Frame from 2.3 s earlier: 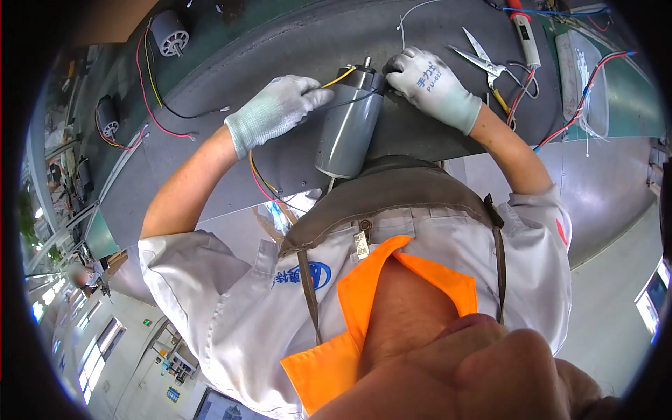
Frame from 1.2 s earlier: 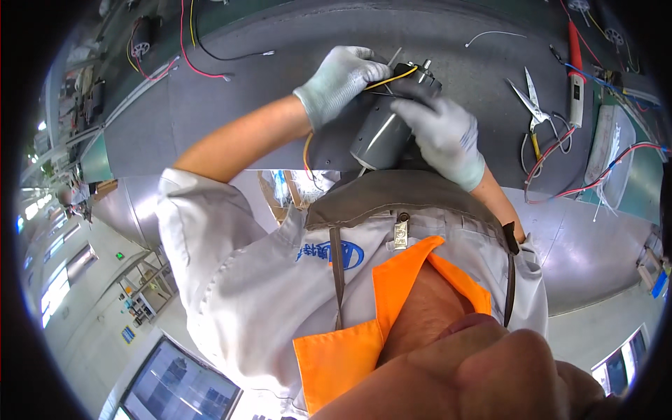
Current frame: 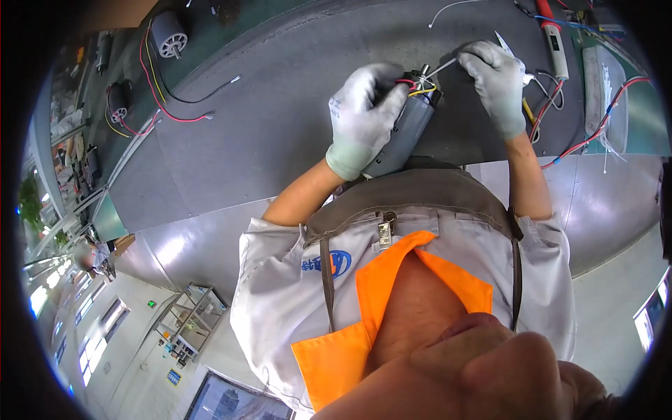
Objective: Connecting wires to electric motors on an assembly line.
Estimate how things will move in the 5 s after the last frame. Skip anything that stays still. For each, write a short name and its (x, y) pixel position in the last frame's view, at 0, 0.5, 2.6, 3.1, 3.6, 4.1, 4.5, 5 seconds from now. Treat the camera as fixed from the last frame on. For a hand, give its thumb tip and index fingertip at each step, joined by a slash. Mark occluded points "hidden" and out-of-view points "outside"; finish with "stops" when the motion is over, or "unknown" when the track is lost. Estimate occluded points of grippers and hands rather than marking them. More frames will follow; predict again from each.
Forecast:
gray cylindrical motor with wire leads: (406, 128) (401, 133) (391, 138) outside outside stops
yellow-handled scissors: (525, 80) (525, 80) (502, 103) (496, 104) (488, 105) stops
blue test cable with black clip: (522, 8) (522, 8) (522, 8) (522, 8) (522, 8) (382, 101) (370, 94) (365, 92)
white zip tie: (439, 68) (431, 84) hidden hidden hidden hidden hidden hidden
left hand: (402, 86)/(399, 74) (411, 100)/(404, 95) (310, 174)/(323, 119) (305, 22)/(279, 10) (308, 135)/(322, 126) (330, 86)/(350, 76) (334, 76)/(359, 66) (339, 74)/(363, 65)
right hand: (459, 58)/(457, 54) (457, 60)/(435, 67) (493, 122)/(504, 92) (316, 1)/outside (571, 23)/(564, 18) (418, 104)/(409, 87) (407, 99)/(400, 85) (454, 81)/(453, 56)

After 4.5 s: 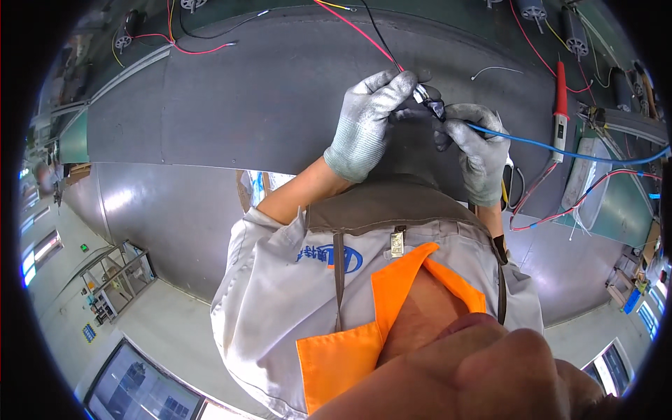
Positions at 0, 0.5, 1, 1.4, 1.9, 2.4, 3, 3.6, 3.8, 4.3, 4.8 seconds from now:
gray cylindrical motor with wire leads: hidden hidden outside outside outside outside outside (447, 89) (461, 99) (430, 137) (442, 138)
red and white test probe: (561, 113) (561, 113) (489, 35) (408, 6) (555, 92) stops
blue test cable with black clip: (436, 108) (422, 105) (386, 116) (390, 112) (416, 102) (538, 26) (538, 26) (538, 26) (538, 26) hidden hidden
left hand: (407, 79)/(423, 82) (403, 80)/(421, 84) (356, 86)/(385, 85) (358, 88)/(384, 87) (389, 63)/(410, 82) (203, 95)/(174, 82) outside (474, 78)/(490, 38) (486, 88)/(484, 49) (443, 113)/(431, 65) (448, 123)/(463, 100)
right hand: (449, 126)/(446, 112) (481, 127)/(490, 108) (509, 58)/(512, 37) (427, 14)/(428, 3) (501, 131)/(514, 87) outside (405, 45)/(416, 46) (421, 142)/(411, 147) (416, 152)/(411, 155) (472, 129)/(469, 124) (496, 110)/(492, 101)

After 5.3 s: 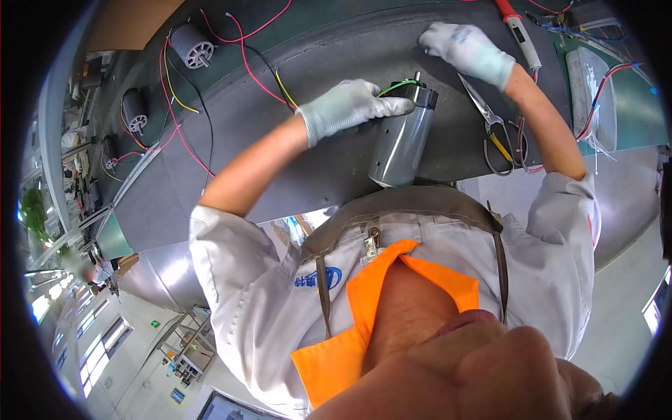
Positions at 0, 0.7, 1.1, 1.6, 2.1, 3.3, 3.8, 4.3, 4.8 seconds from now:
gray cylindrical motor with wire leads: (403, 136) (410, 132) (410, 132) (406, 131) (417, 132) (433, 132) (433, 135) (428, 141) (426, 134)
white zip tie: (428, 44) (426, 146) (400, 116) (401, 107) (424, 65) (455, 72) (451, 63) (429, 93) (432, 72)
left hand: (407, 108)/(377, 113) (394, 75)/(378, 115) (391, 86)/(395, 109) (381, 94)/(381, 124) (411, 79)/(411, 77) (423, 88)/(419, 70) (437, 99)/(436, 94) (418, 119)/(427, 100) (451, 95)/(437, 80)
right hand: (438, 47)/(433, 40) (465, 145)/(464, 123) (422, 142)/(406, 133) (426, 139)/(406, 129) (447, 70)/(435, 53) (472, 62)/(473, 59) (470, 41)/(460, 41) (430, 42)/(423, 51) (544, 85)/(551, 70)

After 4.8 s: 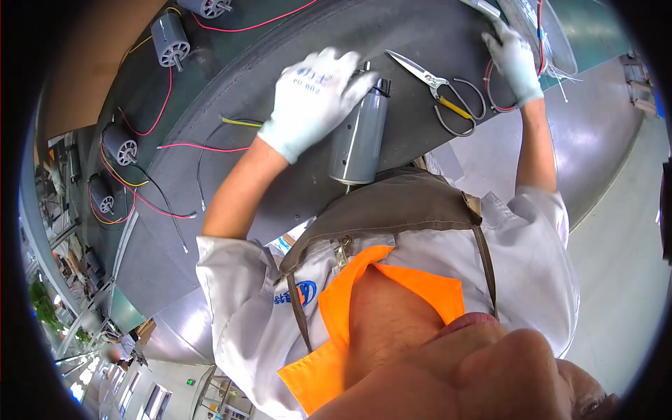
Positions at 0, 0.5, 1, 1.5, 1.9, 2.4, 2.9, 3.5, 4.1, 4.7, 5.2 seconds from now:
gray cylindrical motor with wire leads: (359, 131) (364, 131) (364, 131) (364, 131) (254, 115) (144, 123) stops
yellow-handled scissors: (437, 83) (449, 104) (413, 80) (442, 59) stops
red and white test probe: (481, 7) (481, 7) (481, 7) (481, 7) (481, 7) (481, 7) (481, 7) (481, 7) (481, 7) outside (169, 103)
blue test cable with black clip: hidden hidden hidden hidden hidden outside (323, 68) (239, 173) (236, 171) (204, 189) (177, 217)
white zip tie: (355, 65) (350, 43) (356, 42) (263, 216) stops
left hand: (372, 81)/(353, 71) (332, 25)/(354, 31) (328, 20)/(352, 21) (321, 160)/(307, 106) (233, 142)/(211, 133) (148, 145)/(151, 138) (245, 173)/(261, 157) (223, 149)/(239, 138) (228, 152)/(245, 136) (191, 188)/(201, 171) (175, 207)/(185, 186)
right hand: (478, 34)/(480, 16) (476, 134)/(470, 102) (423, 103)/(408, 62) (425, 101)/(423, 81) (248, 119)/(262, 109) (394, 10)/(395, 1) (356, 56)/(354, 55) (275, 162)/(244, 126) (267, 160)/(239, 119) outside (182, 93)/(176, 80)

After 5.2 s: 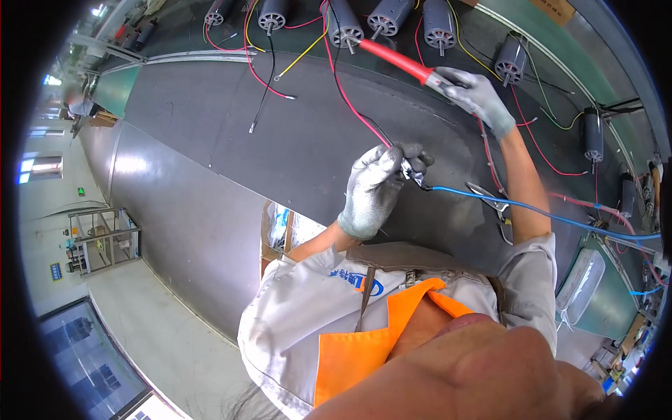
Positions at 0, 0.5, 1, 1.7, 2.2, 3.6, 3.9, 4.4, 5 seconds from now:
gray cylindrical motor with wire leads: (391, 13) (391, 13) (391, 13) (393, 59) (426, 208) (449, 224) (448, 226) (440, 223) (451, 228)
red and white test probe: (426, 76) (532, 150) (570, 193) stops
blue test cable with black clip: (416, 177) (426, 166) (478, 132) hidden hidden hidden hidden hidden hidden
white zip tie: hidden hidden hidden hidden hidden hidden (513, 279) (496, 192) (517, 199)
left hand: (389, 151)/(410, 154) (397, 138)/(420, 140) (308, 131)/(297, 128) (411, 74)/(370, 49) (427, 202)/(415, 163) (460, 182)/(432, 191) (460, 179)/(432, 193) (442, 175)/(442, 184) (467, 190)/(470, 189)
right hand: (446, 90)/(442, 72) (541, 170)/(543, 145) (500, 166)/(483, 140) (520, 169)/(528, 154) (458, 180)/(461, 151) (558, 339)/(558, 333) (504, 272)/(500, 256) (456, 212)/(462, 196) (490, 191)/(495, 166)

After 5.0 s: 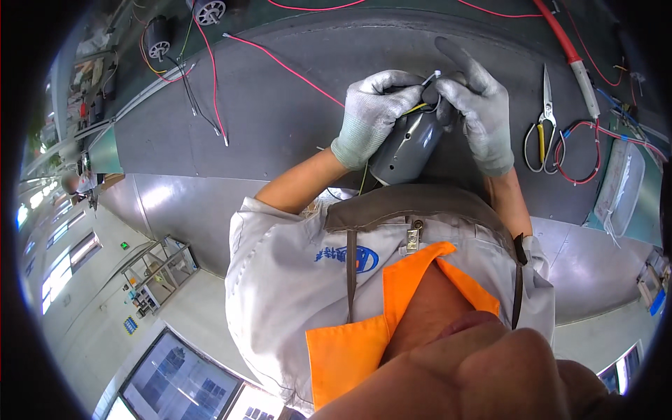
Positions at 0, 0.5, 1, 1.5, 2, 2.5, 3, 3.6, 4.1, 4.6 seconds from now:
gray cylindrical motor with wire leads: (410, 142) (428, 146) (433, 146) (422, 155) (438, 159) (438, 159) (438, 159) (438, 159) (440, 139) hidden
yellow-handled scissors: (547, 114) (547, 114) (547, 114) (547, 114) (539, 128) (532, 177) (533, 215) (503, 164) (528, 157) (528, 157)
red and white test probe: (574, 61) (574, 61) (574, 61) (574, 61) (574, 61) (586, 82) (601, 117) (570, 64) stops
white zip tie: (430, 79) (464, 90) (496, 86) (503, 127) (542, 127) (542, 127) (542, 127) (518, 116) hidden hidden
left hand: (418, 89)/(423, 87) (436, 103)/(434, 85) (442, 112)/(441, 107) (417, 139)/(427, 121) (555, 188)/(569, 201) (546, 149)/(547, 144) (601, 141)/(606, 130) (508, 108)/(501, 96) (435, 148)/(437, 105) (362, 39)/(368, 35)
right hand: (445, 81)/(443, 47) (466, 90)/(467, 83) (482, 59)/(474, 53) (453, 51)/(437, 53) (520, 171)/(530, 151) (522, 218)/(533, 194) (512, 235)/(529, 200) (489, 178)/(507, 147) (453, 137)/(451, 132) (618, 140)/(622, 137)

